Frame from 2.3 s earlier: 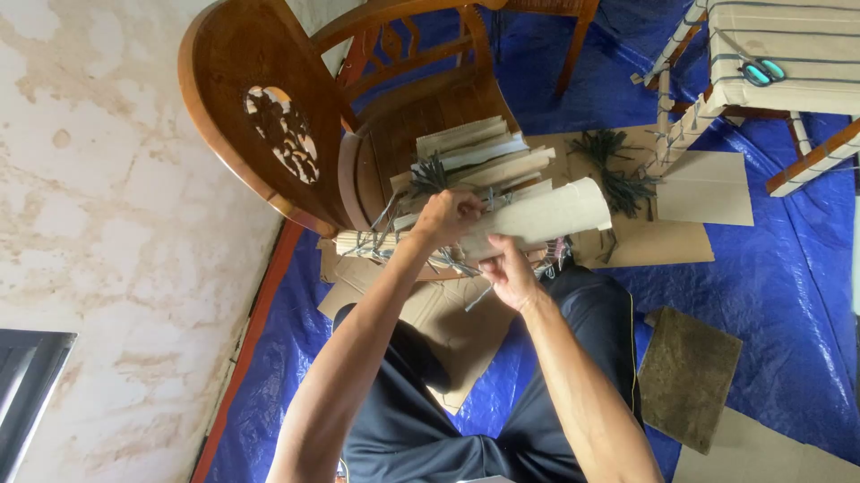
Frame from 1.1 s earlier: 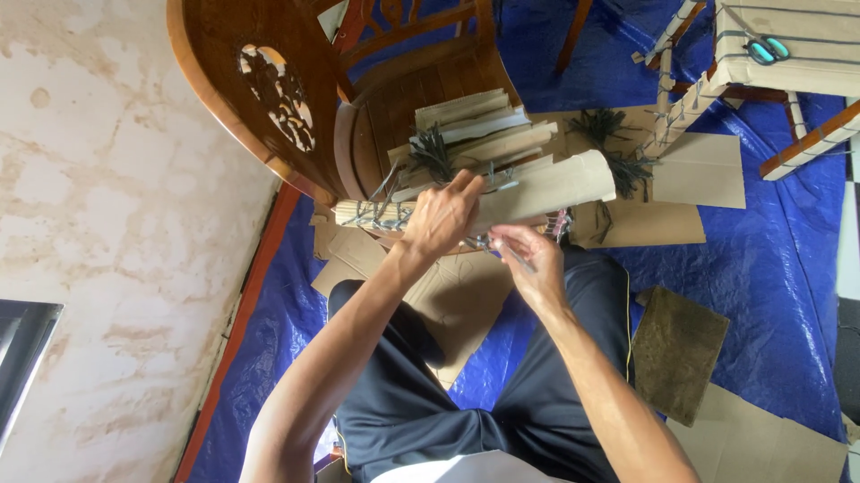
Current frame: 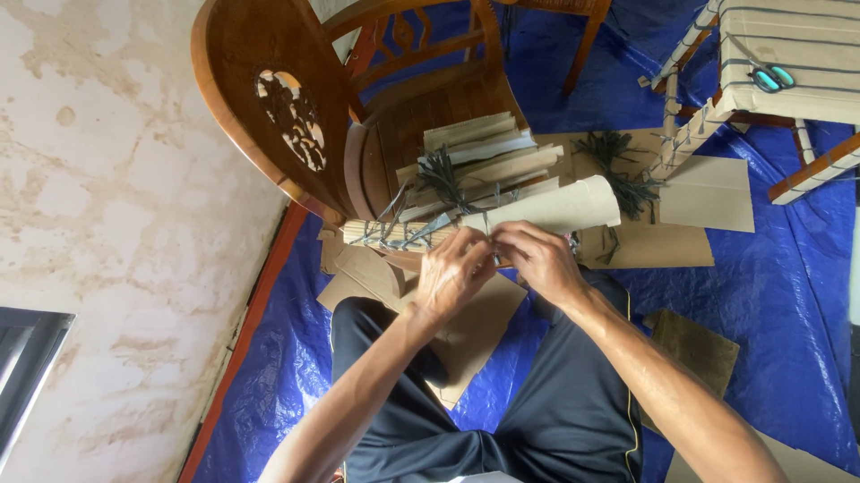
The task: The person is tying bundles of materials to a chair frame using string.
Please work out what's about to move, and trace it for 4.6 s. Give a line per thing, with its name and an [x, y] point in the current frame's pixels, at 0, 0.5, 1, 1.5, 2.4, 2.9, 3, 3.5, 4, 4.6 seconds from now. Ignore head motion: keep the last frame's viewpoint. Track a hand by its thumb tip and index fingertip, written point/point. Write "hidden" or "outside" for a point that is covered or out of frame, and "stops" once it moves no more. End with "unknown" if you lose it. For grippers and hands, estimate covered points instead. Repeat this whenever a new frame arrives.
right hand: [502, 248]/[495, 240] [494, 245]/[481, 239] [487, 240]/[490, 242] [493, 253]/[497, 253] [501, 248]/[501, 244] [507, 235]/[510, 229] [502, 235]/[505, 228] [501, 220]/[503, 221] [493, 226]/[494, 221] [498, 230]/[494, 227]

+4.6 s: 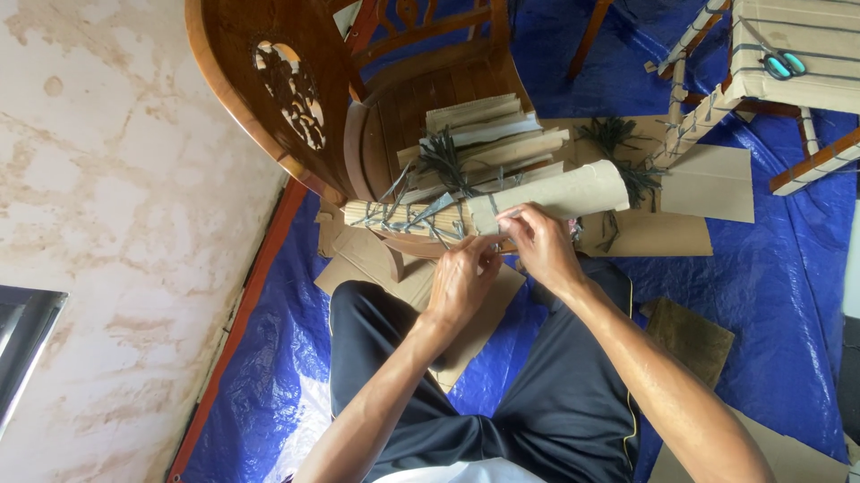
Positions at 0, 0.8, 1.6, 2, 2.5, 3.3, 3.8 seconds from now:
grey raffia string strand: [496, 215] [495, 216] [493, 213] [494, 212] [493, 211] [496, 235] [501, 235]
left hand: [497, 259]/[500, 238] [479, 259]/[486, 256] [481, 251]/[479, 258] [478, 248]/[475, 248] [489, 221]/[484, 217] [497, 237]/[501, 213] [495, 239]/[499, 213]
right hand: [504, 221]/[501, 218] [509, 216]/[506, 214] [494, 223]/[494, 217] [499, 226]/[494, 224] [498, 228]/[494, 225] [503, 244]/[502, 240] [510, 243]/[509, 235]

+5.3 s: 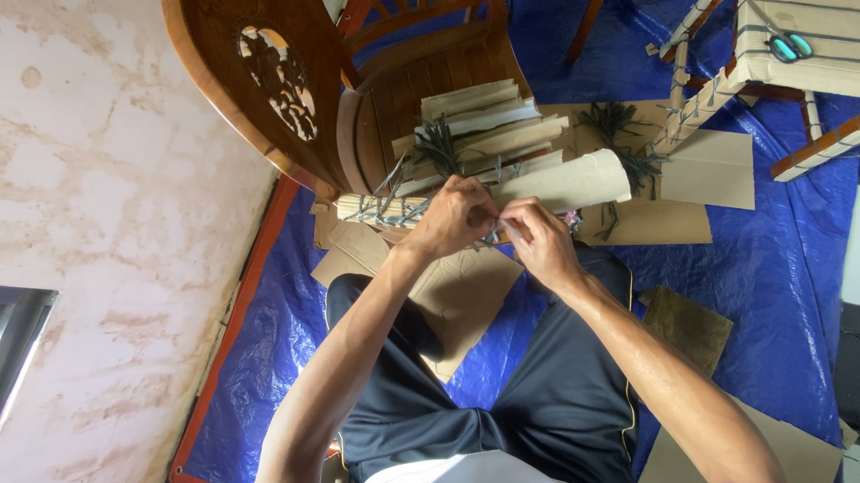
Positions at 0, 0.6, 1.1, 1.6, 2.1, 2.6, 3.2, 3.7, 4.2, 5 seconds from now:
grey raffia string strand: [501, 223] [495, 227] [489, 206] [487, 212] [485, 208] stops
left hand: [486, 223]/[493, 213] [497, 236]/[491, 222] [495, 230]/[481, 219] [481, 245]/[478, 233] [479, 247]/[477, 237] [476, 249]/[482, 238] [470, 249]/[481, 232] [478, 244]/[478, 241] [478, 222]/[472, 222] [482, 231]/[481, 220]
right hand: [501, 227]/[507, 216] [507, 231]/[510, 225] [510, 217]/[509, 214] [503, 254]/[501, 250] [499, 228]/[495, 224] [490, 193]/[488, 192] [493, 221]/[490, 215] [499, 225]/[489, 224] [492, 224]/[489, 220] [494, 232]/[491, 229]

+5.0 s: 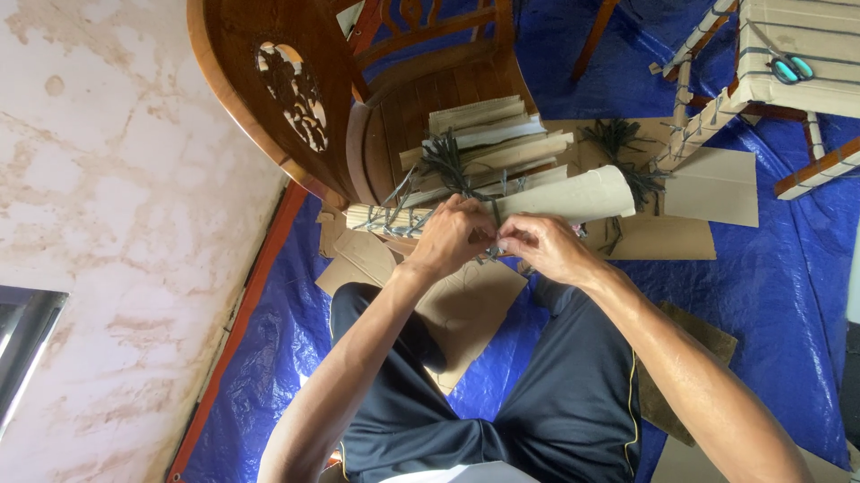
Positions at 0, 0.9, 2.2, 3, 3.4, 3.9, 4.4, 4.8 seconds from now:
grey raffia string strand: [496, 217] [497, 224] [504, 236] [501, 232] [500, 223] stops
bundle of grey raffia strings: [446, 160] [446, 160] [446, 160] [446, 160] [446, 160] [463, 196] [459, 196] [453, 187]
left hand: [489, 246]/[489, 236] [490, 239]/[489, 230] [503, 242]/[504, 228] [499, 244]/[503, 227] [464, 149]/[476, 132] [462, 176]/[466, 163] [447, 180]/[449, 178] [442, 160]/[443, 155]
right hand: [501, 248]/[499, 244] [508, 239]/[509, 228] [515, 241]/[518, 235] [533, 208]/[531, 209] [515, 147]/[515, 150] [510, 166]/[511, 176] [509, 171]/[511, 182] [504, 178]/[514, 185]

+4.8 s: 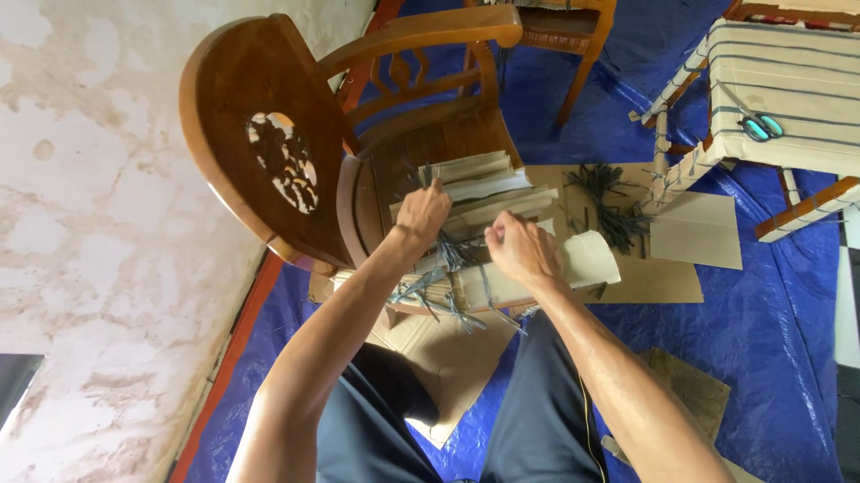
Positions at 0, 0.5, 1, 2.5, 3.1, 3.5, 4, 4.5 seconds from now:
bundle of grey raffia strings: [441, 235] [462, 195] [502, 195] [473, 185] stops
left hand: [430, 207]/[431, 202] [451, 180]/[463, 185] [493, 193]/[492, 194] [451, 173]/[457, 179] [462, 169]/[451, 186] [444, 172]/[446, 183] [424, 168]/[434, 164] [417, 160]/[424, 175]
right hand: [490, 229]/[501, 234] [474, 239]/[491, 225] [480, 231]/[495, 231] [485, 223]/[496, 224] stops

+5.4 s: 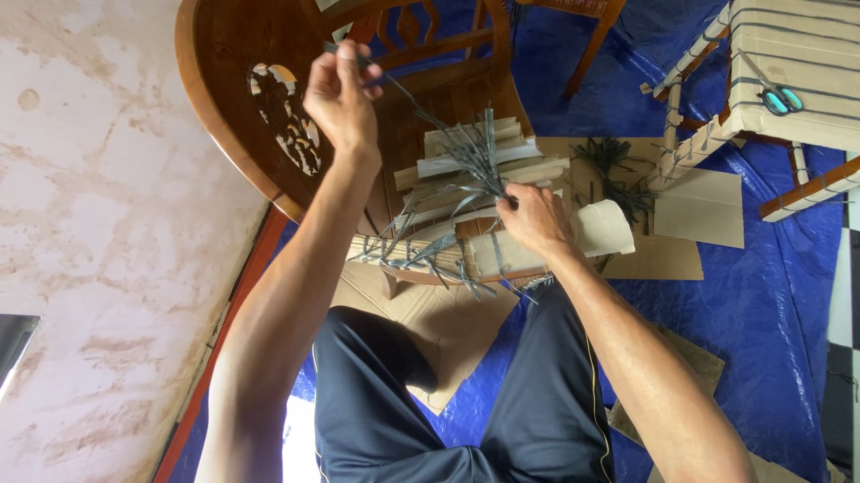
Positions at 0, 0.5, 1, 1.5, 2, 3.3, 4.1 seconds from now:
bundle of grey raffia strings: [484, 164] [463, 189] stops
grey raffia string strand: [400, 91] [372, 54] [525, 182] [580, 343] [515, 325] [528, 278] [527, 263]
left hand: [349, 49]/[357, 50] [287, 9]/[303, 19] [509, 160]/[521, 155] [513, 264]/[511, 223] [516, 291]/[508, 231] [517, 232]/[520, 227] [529, 256]/[532, 247]
right hand: [504, 203]/[503, 200] [500, 202]/[509, 176] [550, 213]/[514, 179] [595, 332]/[583, 327] [515, 282]/[513, 278] [546, 288]/[538, 289] [549, 275]/[528, 265]

